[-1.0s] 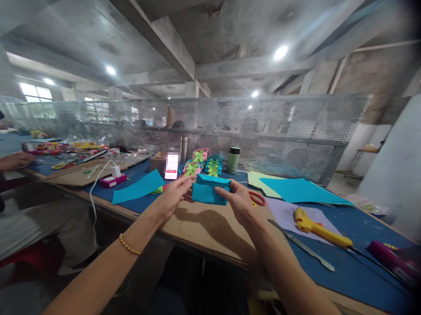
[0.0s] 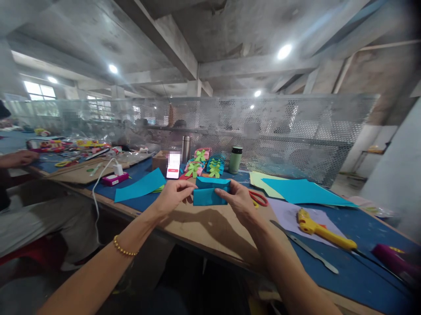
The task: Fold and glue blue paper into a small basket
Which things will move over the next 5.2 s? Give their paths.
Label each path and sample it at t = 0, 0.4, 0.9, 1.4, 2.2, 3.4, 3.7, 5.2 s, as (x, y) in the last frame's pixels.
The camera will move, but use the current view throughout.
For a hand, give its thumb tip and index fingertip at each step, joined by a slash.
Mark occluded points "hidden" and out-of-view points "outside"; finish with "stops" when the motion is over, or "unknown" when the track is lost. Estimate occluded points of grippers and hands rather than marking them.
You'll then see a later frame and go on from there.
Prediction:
folded blue paper basket: (211, 192) (211, 192) (211, 193) (211, 192) (211, 192) (203, 188) (203, 189) (203, 192)
left hand: (195, 188)/(198, 191) (202, 189)/(207, 189) (206, 191)/(210, 191) (206, 189)/(208, 189) (209, 186)/(208, 165) (202, 183)/(201, 182) (204, 184)/(204, 183) (203, 192)/(205, 189)
right hand: (214, 189)/(218, 186) (214, 190)/(216, 185) (213, 191)/(215, 185) (215, 190)/(217, 186) (216, 189)/(218, 184) (213, 189)/(218, 172) (214, 189)/(217, 182) (211, 196)/(216, 191)

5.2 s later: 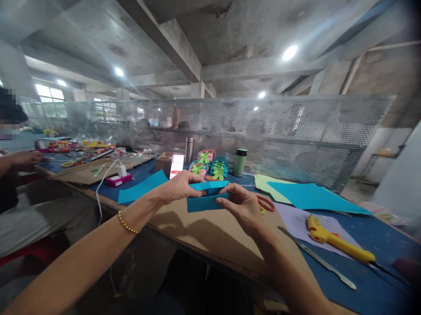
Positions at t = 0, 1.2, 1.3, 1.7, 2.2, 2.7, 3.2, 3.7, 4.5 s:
folded blue paper basket: (207, 196) (205, 198) (206, 199) (205, 200) (205, 201) stops
left hand: (208, 196)/(209, 193) (206, 199)/(207, 198) (206, 200)/(207, 198) (209, 200)/(213, 197) (209, 200)/(212, 199) (210, 201)/(214, 201) (209, 202)/(209, 204) (203, 205)/(199, 206) (205, 211)/(208, 207)
right hand: (216, 201)/(221, 196) (211, 205)/(210, 204) (210, 205)/(212, 205) (211, 206)/(209, 202) (210, 206)/(210, 204) (209, 207)/(207, 203) (208, 208)/(208, 206) (207, 210)/(207, 205) (207, 208)/(204, 192)

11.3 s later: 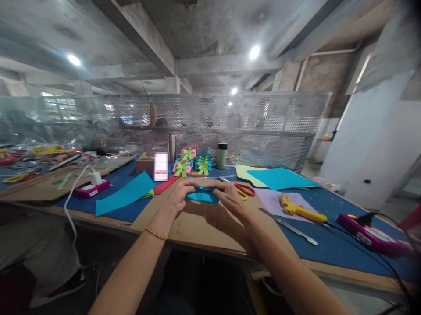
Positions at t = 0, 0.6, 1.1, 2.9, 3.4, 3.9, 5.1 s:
left hand: (198, 191)/(198, 186) (202, 187)/(201, 182) (205, 191)/(208, 184) (205, 191)/(205, 193) (205, 192)/(205, 194) (206, 192)/(205, 194) (204, 187)/(202, 191)
right hand: (214, 193)/(202, 190) (212, 194)/(204, 180) (208, 190)/(210, 196) (207, 193)/(211, 199) (207, 192)/(211, 199) unknown

